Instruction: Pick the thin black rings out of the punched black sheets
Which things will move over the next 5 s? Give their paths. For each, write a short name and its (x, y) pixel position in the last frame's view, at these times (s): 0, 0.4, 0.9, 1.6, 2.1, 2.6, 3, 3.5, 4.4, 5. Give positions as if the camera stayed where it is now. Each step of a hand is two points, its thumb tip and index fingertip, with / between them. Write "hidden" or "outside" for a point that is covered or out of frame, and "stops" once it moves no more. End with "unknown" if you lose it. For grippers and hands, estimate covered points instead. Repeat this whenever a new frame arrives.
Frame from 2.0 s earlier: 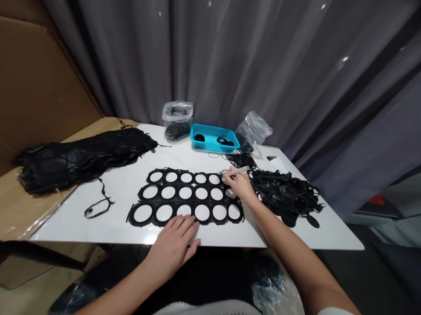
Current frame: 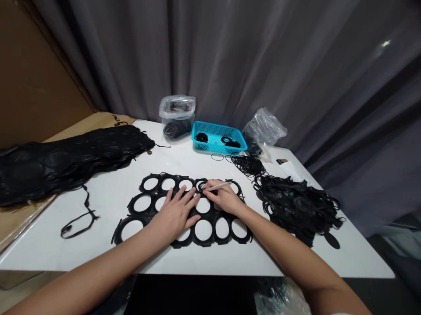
white pen-like pick tool: (218, 186) (222, 177) (218, 183) (232, 152) (215, 164) (197, 182) (191, 178) (184, 173) (184, 156) (184, 147)
bunch of thin black rings: (203, 186) (203, 186) (202, 186) (218, 161) (198, 175) (183, 187) (194, 170) (171, 185) (177, 167) (177, 162)
left hand: (199, 215)/(201, 197) (197, 215)/(200, 197) (198, 215)/(201, 198) (197, 216)/(200, 198) (184, 211)/(181, 194) (181, 214)/(182, 197) (181, 214)/(183, 197) (166, 213)/(164, 197) (164, 214)/(165, 198) (162, 216)/(161, 198)
right hand: (204, 192)/(204, 194) (207, 185)/(210, 188) (203, 191)/(206, 194) (223, 157)/(224, 159) (196, 174)/(203, 175) (185, 191)/(188, 193) (201, 169)/(199, 173) (172, 184)/(178, 184) (184, 166)/(180, 169) (182, 154)/(180, 156)

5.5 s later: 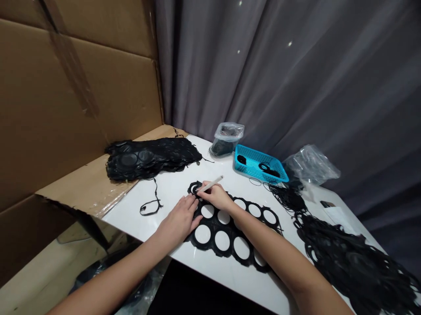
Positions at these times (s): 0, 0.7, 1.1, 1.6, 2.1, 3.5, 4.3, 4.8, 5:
white pen-like pick tool: (210, 185) (227, 176) (240, 169) (260, 233) (217, 194) (226, 208) (238, 212) (246, 214) (247, 217)
bunch of thin black rings: (195, 188) (207, 174) (219, 185) (235, 243) (201, 201) (209, 210) (222, 180) (227, 213) (227, 213)
left hand: (201, 215)/(200, 201) (200, 215)/(200, 201) (211, 196)/(208, 180) (236, 231)/(234, 212) (193, 231)/(194, 219) (206, 236)/(208, 220) (204, 235)/(206, 220) (223, 243)/(223, 224) (221, 243)/(223, 225)
right hand: (198, 193)/(201, 194) (213, 173)/(209, 175) (223, 181)/(229, 181) (255, 254)/(253, 246) (200, 202)/(205, 204) (211, 216)/(216, 219) (228, 182)/(225, 185) (230, 218)/(237, 223) (230, 219)/(236, 225)

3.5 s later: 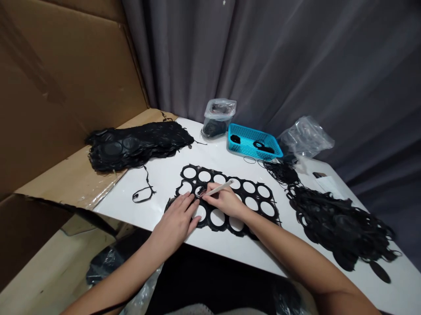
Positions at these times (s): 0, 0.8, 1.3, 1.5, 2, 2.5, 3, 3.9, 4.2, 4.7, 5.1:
white pen-like pick tool: (218, 188) (231, 190) (238, 192) (240, 194) (229, 212) (284, 173) (309, 193) (284, 201) (269, 226) (267, 228) (262, 219)
bunch of thin black rings: (201, 192) (213, 162) (219, 193) (220, 193) (219, 193) (256, 178) (286, 190) (262, 197) (252, 214) (250, 214) (245, 208)
left hand: (200, 216)/(201, 201) (198, 215)/(200, 202) (217, 220)/(217, 203) (215, 221)/(217, 204) (214, 220)/(217, 205) (223, 218)/(226, 204) (275, 275)/(288, 252) (235, 241)/(241, 228) (235, 247)/(242, 233) (233, 248)/(240, 235) (227, 252)/(234, 238)
right hand: (204, 197)/(209, 200) (220, 163)/(217, 166) (223, 197)/(230, 201) (223, 199)/(229, 203) (222, 202)/(220, 205) (261, 174)/(270, 179) (291, 183)/(291, 178) (262, 204)/(268, 208) (248, 227)/(253, 234) (245, 228)/(250, 235) (239, 221)/(243, 226)

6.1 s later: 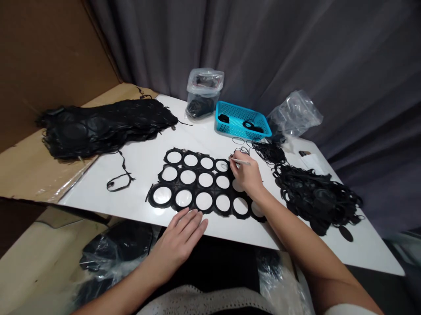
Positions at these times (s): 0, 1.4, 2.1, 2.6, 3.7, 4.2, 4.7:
white pen-like pick tool: (240, 161) (211, 159) (184, 199) (199, 153) (224, 93) (225, 94) (284, 136)
bunch of thin black rings: (230, 162) (196, 158) (163, 197) (185, 149) hidden (220, 112) (225, 113)
left hand: (196, 233)/(208, 222) (174, 234)/(186, 223) (162, 232)/(168, 219) (160, 230)/(167, 219) unknown
right hand: (231, 161)/(231, 166) (196, 161)/(200, 167) (165, 208)/(172, 212) (185, 154)/(189, 162) (223, 100)/(224, 96) (218, 106)/(217, 107) (259, 135)/(259, 140)

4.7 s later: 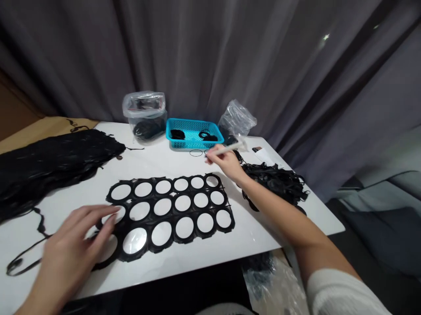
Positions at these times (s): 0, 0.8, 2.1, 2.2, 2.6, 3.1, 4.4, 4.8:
white pen-like pick tool: (226, 149) (238, 186) (240, 152) (238, 154) (211, 177) (210, 194) (192, 192) (200, 150)
small bunch of thin black rings: hidden hidden hidden hidden hidden (196, 183) (179, 187) (187, 163)
right hand: (206, 152)/(208, 156) (221, 190)/(225, 192) (233, 155)/(231, 158) (228, 157)/(229, 160) (199, 185)/(200, 187) (199, 191)/(198, 193) (182, 195)/(182, 198) (190, 155)/(194, 160)

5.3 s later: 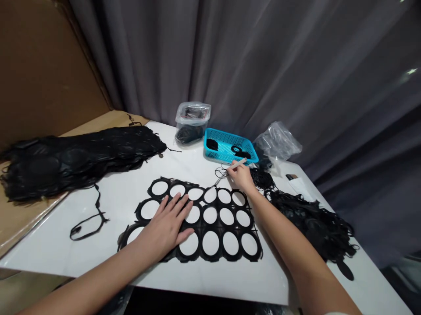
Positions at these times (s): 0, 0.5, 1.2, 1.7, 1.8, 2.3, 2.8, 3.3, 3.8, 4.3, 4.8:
white pen-like pick tool: (237, 164) (212, 185) (204, 203) (214, 167) (201, 177) (191, 188) (203, 165) (199, 155) (172, 179) (170, 187) (194, 152)
small bunch of thin black rings: (221, 172) (196, 191) (194, 194) (196, 176) (187, 187) (175, 193) (194, 169) (191, 166) (154, 192) (152, 192) (180, 157)
left hand: (195, 229)/(195, 204) (194, 229)/(194, 206) (193, 228)/(193, 206) (187, 226)/(184, 203) (182, 225)/(177, 204) (178, 228)/(176, 206) (178, 228)/(176, 207) (167, 224)/(162, 204) (165, 225)/(160, 206) (164, 225)/(160, 206) (160, 221)/(158, 206)
right hand: (230, 169)/(232, 172) (201, 188)/(203, 193) (194, 203)/(195, 207) (202, 173)/(209, 177) (188, 186)/(195, 189) (177, 197)/(180, 200) (199, 171)/(197, 175) (196, 162)/(195, 164) (158, 190)/(166, 193) (156, 197)/(159, 200) (184, 154)/(183, 159)

